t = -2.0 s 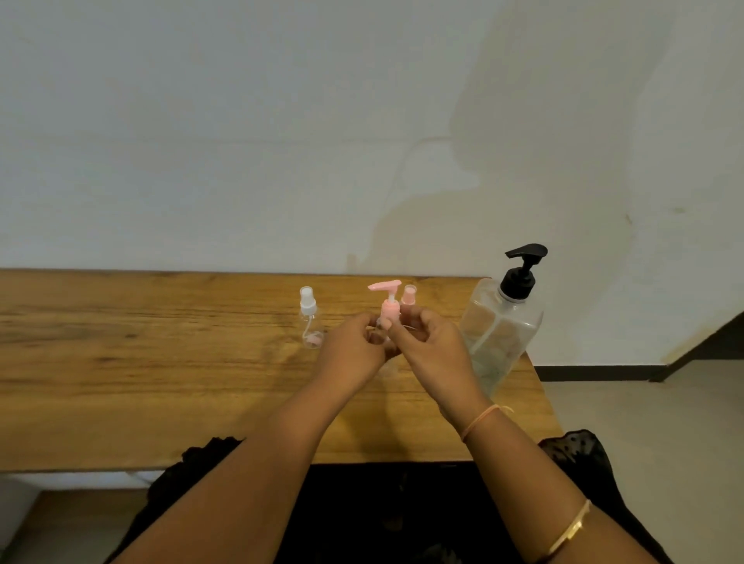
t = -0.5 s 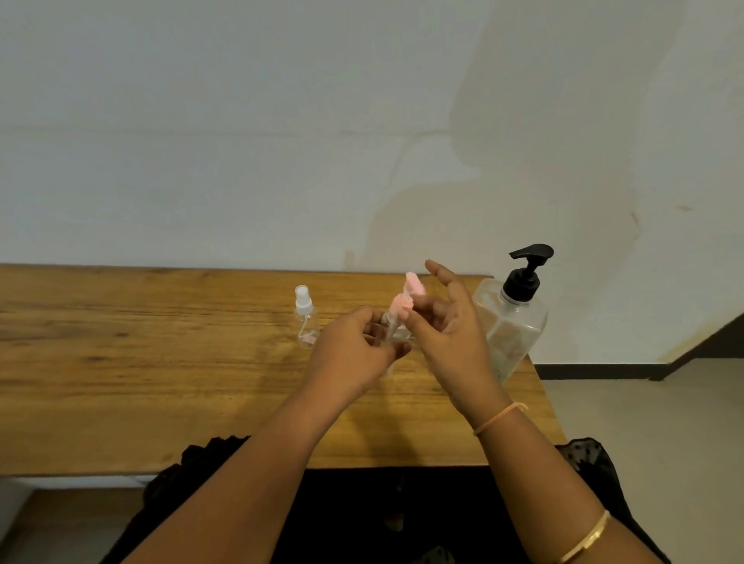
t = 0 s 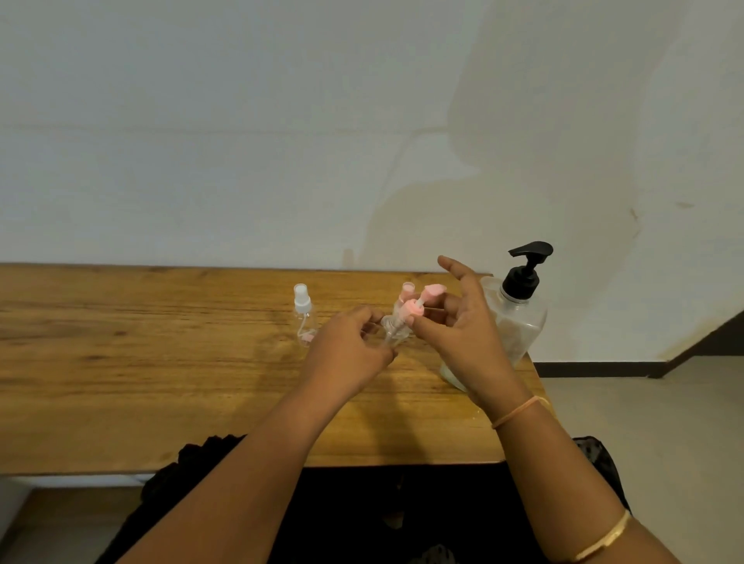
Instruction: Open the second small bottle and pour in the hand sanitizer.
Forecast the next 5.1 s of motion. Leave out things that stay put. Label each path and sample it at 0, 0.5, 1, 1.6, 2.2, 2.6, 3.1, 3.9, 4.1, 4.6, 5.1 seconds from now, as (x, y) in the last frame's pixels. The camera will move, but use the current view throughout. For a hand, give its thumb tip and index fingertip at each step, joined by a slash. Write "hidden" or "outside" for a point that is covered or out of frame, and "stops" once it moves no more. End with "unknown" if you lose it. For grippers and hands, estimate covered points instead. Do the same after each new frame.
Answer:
small clear bottle: (378, 334) (372, 331) (363, 328) (364, 327) (366, 327) (367, 326) (368, 326) (412, 323) (411, 320) (409, 316) (414, 302)
pink pump cap with tube: (414, 307) (455, 291) (419, 347) (411, 408) (400, 388) (402, 390) (411, 393) (426, 400) stops
large sanitizer bottle with black pump: (509, 326) (509, 326) (509, 326) (509, 326) (509, 326) (509, 326) (509, 326) (509, 326) (498, 334) (474, 334) (470, 336)
left hand: (402, 346)/(395, 327) (389, 343)/(380, 324) (373, 337)/(356, 316) (375, 339)/(357, 316) (377, 340)/(360, 317) (378, 340)/(360, 318) (381, 339)/(364, 318) (428, 335)/(416, 315) (423, 332)/(410, 302) (415, 326)/(405, 288) (428, 317)/(424, 295)
right hand: (404, 315)/(434, 257) (449, 297)/(475, 244) (410, 346)/(405, 337) (405, 412)/(404, 406) (384, 407)/(388, 379) (419, 386)/(410, 369) (407, 387)/(417, 370) (487, 328)/(544, 279) (481, 330)/(521, 279) (465, 337)/(486, 277) (505, 293)/(520, 244)

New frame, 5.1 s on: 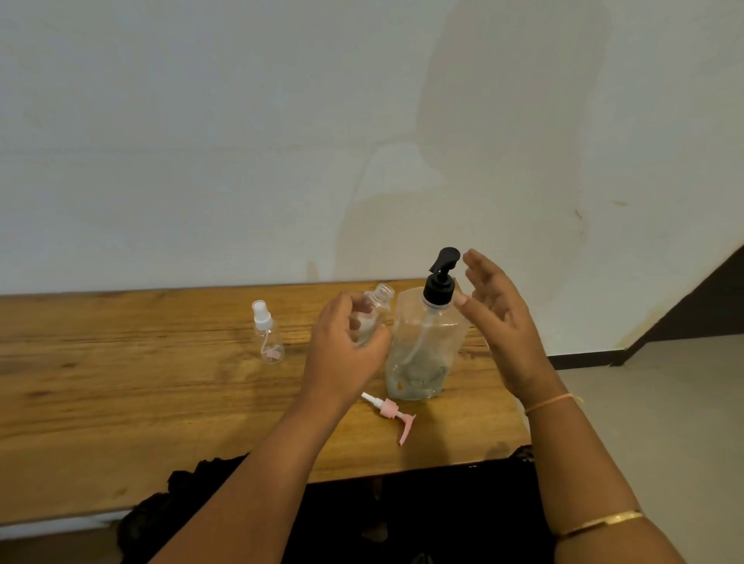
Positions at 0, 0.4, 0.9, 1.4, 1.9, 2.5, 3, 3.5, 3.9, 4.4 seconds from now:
small clear bottle: (370, 312) (383, 310) (391, 309) (397, 296) (401, 286) (395, 286) stops
left hand: (384, 325)/(379, 304) (418, 312)/(397, 283) (422, 313)/(396, 287) (422, 300)/(390, 254) (423, 294)/(406, 259) (418, 297)/(412, 250) (417, 292)/(410, 247) (424, 292)/(415, 249) (427, 290)/(413, 256) (425, 289)/(410, 261)
right hand: (453, 297)/(466, 250) (448, 268)/(448, 236) (445, 265)/(449, 246) (450, 266)/(440, 246) (450, 266)/(438, 249) (445, 273)/(435, 265) (450, 268)/(437, 257) (449, 270)/(438, 258) (439, 275)/(434, 266) (436, 279)/(434, 269)

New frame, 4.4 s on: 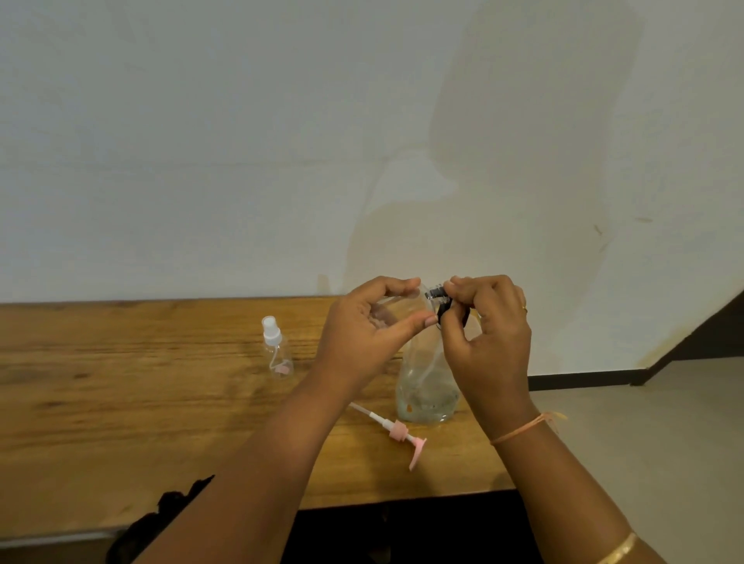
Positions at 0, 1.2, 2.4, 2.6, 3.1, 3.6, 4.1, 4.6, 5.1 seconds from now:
right hand: (450, 302)/(448, 291) (454, 301)/(449, 290) (453, 301)/(448, 293) (465, 297)/(454, 286) (462, 301)/(452, 286) (461, 306)/(452, 290) (464, 305)/(452, 290) (463, 302)/(455, 283) (462, 295)/(450, 272)

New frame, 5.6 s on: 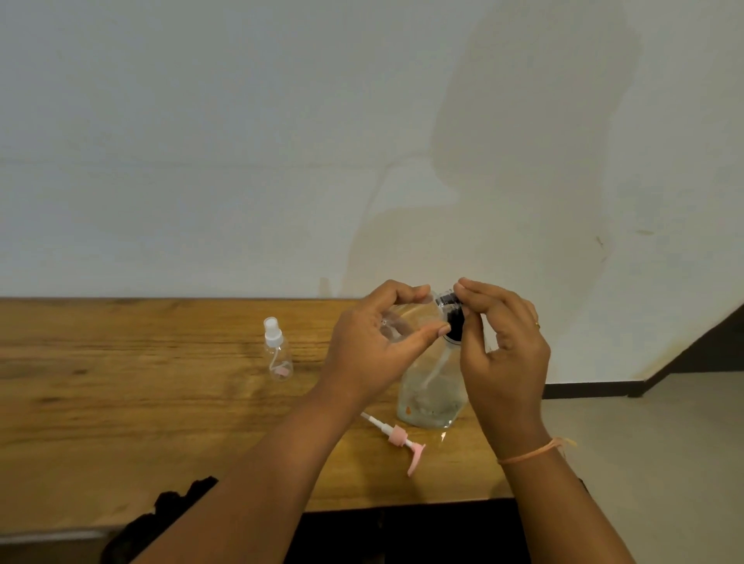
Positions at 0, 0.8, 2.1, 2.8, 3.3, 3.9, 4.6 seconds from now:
left hand: (451, 322)/(431, 298) (462, 327)/(434, 302) (447, 332)/(424, 318) (445, 330)/(428, 311) (446, 331)/(425, 316) (449, 331)/(423, 318) (453, 330)/(430, 311)

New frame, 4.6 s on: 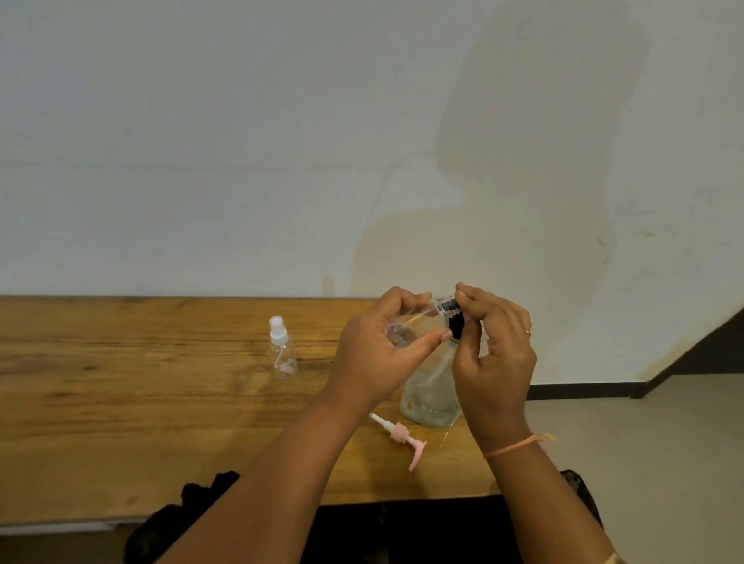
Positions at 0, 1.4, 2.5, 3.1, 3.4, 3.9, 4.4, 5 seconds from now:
left hand: (453, 330)/(431, 311) (454, 323)/(433, 299) (452, 327)/(431, 304) (453, 324)/(432, 301) (449, 329)/(426, 311) (450, 326)/(437, 289) (450, 321)/(440, 280) (448, 323)/(439, 283)

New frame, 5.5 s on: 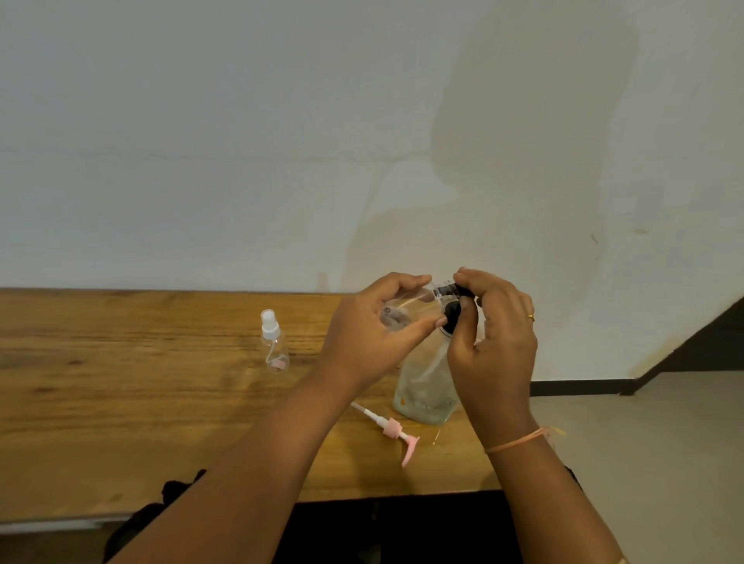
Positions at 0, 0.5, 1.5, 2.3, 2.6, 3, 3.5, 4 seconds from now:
right hand: (466, 299)/(458, 276) (469, 305)/(460, 286) (467, 310)/(461, 293) (472, 305)/(463, 289) (467, 310)/(459, 295) (470, 307)/(461, 291) (470, 303)/(462, 289) (472, 301)/(462, 285)

